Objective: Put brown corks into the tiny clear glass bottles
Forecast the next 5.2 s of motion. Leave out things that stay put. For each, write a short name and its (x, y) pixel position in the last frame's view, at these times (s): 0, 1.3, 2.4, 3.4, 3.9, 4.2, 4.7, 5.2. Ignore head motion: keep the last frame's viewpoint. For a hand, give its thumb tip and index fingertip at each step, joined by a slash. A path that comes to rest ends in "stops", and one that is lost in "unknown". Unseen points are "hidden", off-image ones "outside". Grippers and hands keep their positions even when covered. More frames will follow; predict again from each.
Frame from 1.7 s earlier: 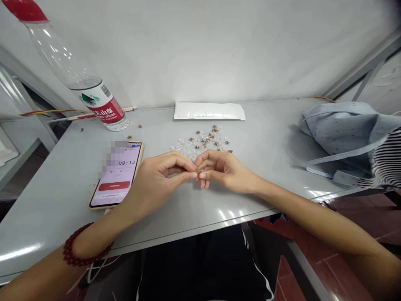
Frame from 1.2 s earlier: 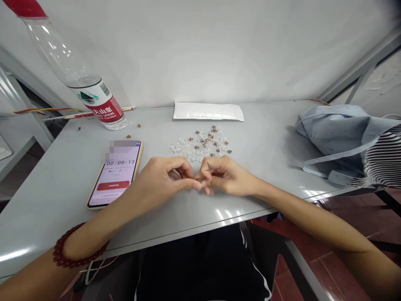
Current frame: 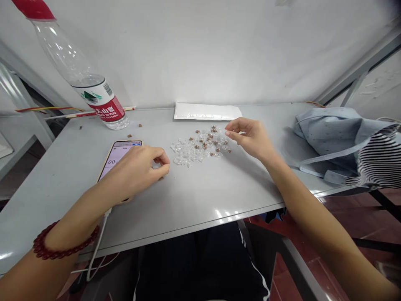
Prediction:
tiny clear glass bottle: hidden (197, 158) (202, 166) hidden hidden hidden hidden hidden
left hand: (165, 167)/(165, 173) (176, 167)/(175, 173) (195, 163)/(201, 167) (168, 178)/(168, 184) (178, 167)/(179, 170) (182, 164)/(184, 166) (196, 170)/(194, 171) (194, 164)/(194, 164)
right hand: (224, 134)/(225, 135) (203, 161)/(196, 161) (202, 170)/(200, 169) (193, 168)/(185, 166) (197, 169)/(188, 165) (195, 170)/(190, 169) (196, 169)/(194, 166) (196, 176)/(194, 173)

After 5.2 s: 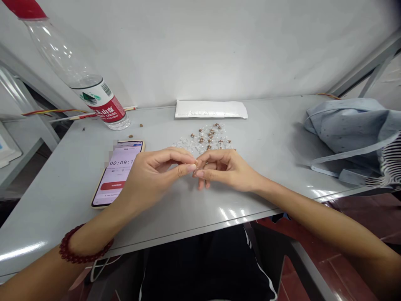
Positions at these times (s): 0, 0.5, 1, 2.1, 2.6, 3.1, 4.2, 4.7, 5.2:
tiny clear glass bottle: (196, 171) (200, 172) (211, 150) hidden hidden hidden hidden hidden hidden
small brown cork: (196, 166) (199, 169) (211, 148) hidden hidden hidden hidden hidden hidden
tiny clear glass bottle: hidden hidden hidden (181, 153) (184, 158) (186, 158) (210, 134) hidden hidden
left hand: (194, 166)/(194, 166) (193, 168)/(201, 170) (160, 176)/(161, 177) (169, 153)/(173, 160) (176, 151)/(179, 159) (177, 157)/(176, 164) (158, 183)/(153, 190) (158, 181)/(161, 186) unknown
right hand: (196, 179)/(194, 175) (199, 174)/(199, 174) (216, 148)/(215, 149) (184, 153)/(179, 152) (182, 160)/(179, 157) (187, 160)/(181, 158) (211, 134)/(210, 133) (201, 152)/(202, 153) (203, 157)/(197, 155)

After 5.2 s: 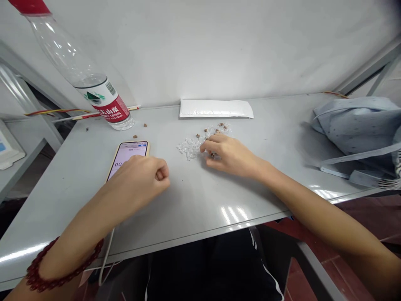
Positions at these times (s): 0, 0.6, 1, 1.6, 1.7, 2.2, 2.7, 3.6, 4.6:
small brown cork: hidden (185, 158) (186, 164) (189, 168) (189, 167) (188, 166) (191, 158) hidden hidden
tiny clear glass bottle: hidden hidden hidden hidden hidden hidden hidden (189, 158) (196, 168)
right hand: (209, 157)/(203, 155) (196, 167)/(192, 173) (194, 177)/(190, 182) (195, 178)/(189, 184) (195, 177)/(189, 183) (196, 176)/(191, 183) (193, 164)/(196, 159) (198, 155)/(189, 158) (195, 167)/(187, 170)

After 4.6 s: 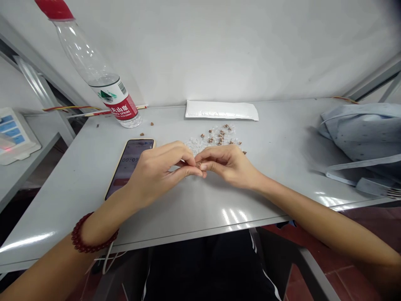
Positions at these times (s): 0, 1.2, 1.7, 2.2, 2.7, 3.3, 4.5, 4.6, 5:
small brown cork: hidden hidden hidden hidden (181, 147) (194, 153) hidden hidden hidden
left hand: (202, 167)/(195, 170) (165, 172)/(164, 180) (182, 163)/(184, 172) (171, 148)/(169, 149) (180, 146)/(178, 143) (192, 154)/(193, 156) (162, 172)/(160, 177) (162, 172)/(160, 178) (174, 169)/(172, 173)
right hand: (199, 166)/(191, 168) (224, 145)/(209, 143) (211, 151)/(205, 157) (207, 149)/(199, 152) (203, 155)/(196, 153) (198, 154)/(198, 152) (213, 143)/(211, 144) (212, 143)/(210, 141) (202, 157)/(192, 161)

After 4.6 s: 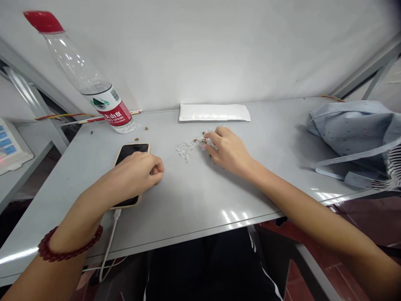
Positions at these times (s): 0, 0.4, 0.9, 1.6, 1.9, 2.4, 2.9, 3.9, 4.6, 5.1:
tiny clear glass bottle: hidden hidden (188, 160) (191, 165) (191, 165) (192, 165) (193, 166) (192, 157) hidden hidden
small brown cork: hidden hidden hidden (189, 164) (190, 163) (191, 162) (194, 162) (191, 153) hidden hidden
left hand: (157, 175)/(156, 182) (169, 172)/(168, 176) (174, 168)/(174, 171) (188, 165)/(189, 169) (189, 163)/(189, 167) (189, 162)/(191, 165) (185, 163)/(193, 164) (174, 162)/(179, 145) (157, 175)/(153, 183) (170, 164)/(173, 163)
right hand: (206, 145)/(204, 143) (196, 159)/(188, 164) (197, 159)/(191, 163) (193, 165)/(191, 166) (191, 165)/(190, 166) (192, 166)/(192, 166) (195, 168)/(193, 169) (195, 158)/(195, 160) (183, 160)/(175, 156) (190, 160)/(184, 162)

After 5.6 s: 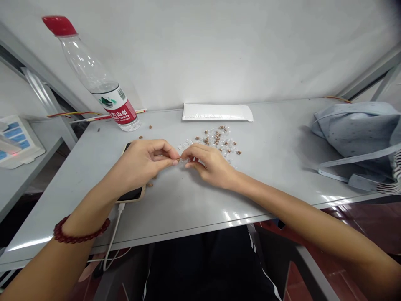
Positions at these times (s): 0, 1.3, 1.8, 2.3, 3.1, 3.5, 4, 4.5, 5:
tiny clear glass bottle: (183, 161) hidden hidden (186, 169) (188, 173) (183, 175) (202, 157) hidden hidden
small brown cork: hidden hidden hidden hidden (186, 172) (194, 163) (202, 154) hidden hidden
left hand: (177, 159)/(175, 161) (163, 144)/(159, 151) (150, 168)/(153, 168) (148, 173)/(156, 176) (188, 175)/(183, 174) (180, 169)/(172, 172) (164, 172)/(162, 177) (165, 171)/(166, 176) (180, 158)/(181, 161)
right hand: (188, 162)/(183, 162) (172, 243)/(169, 238) (189, 179)/(185, 185) (189, 170)/(186, 170) (191, 173)/(183, 168) (194, 175)/(185, 177) (204, 156)/(203, 157) (208, 144)/(196, 146) (205, 140)/(201, 143)

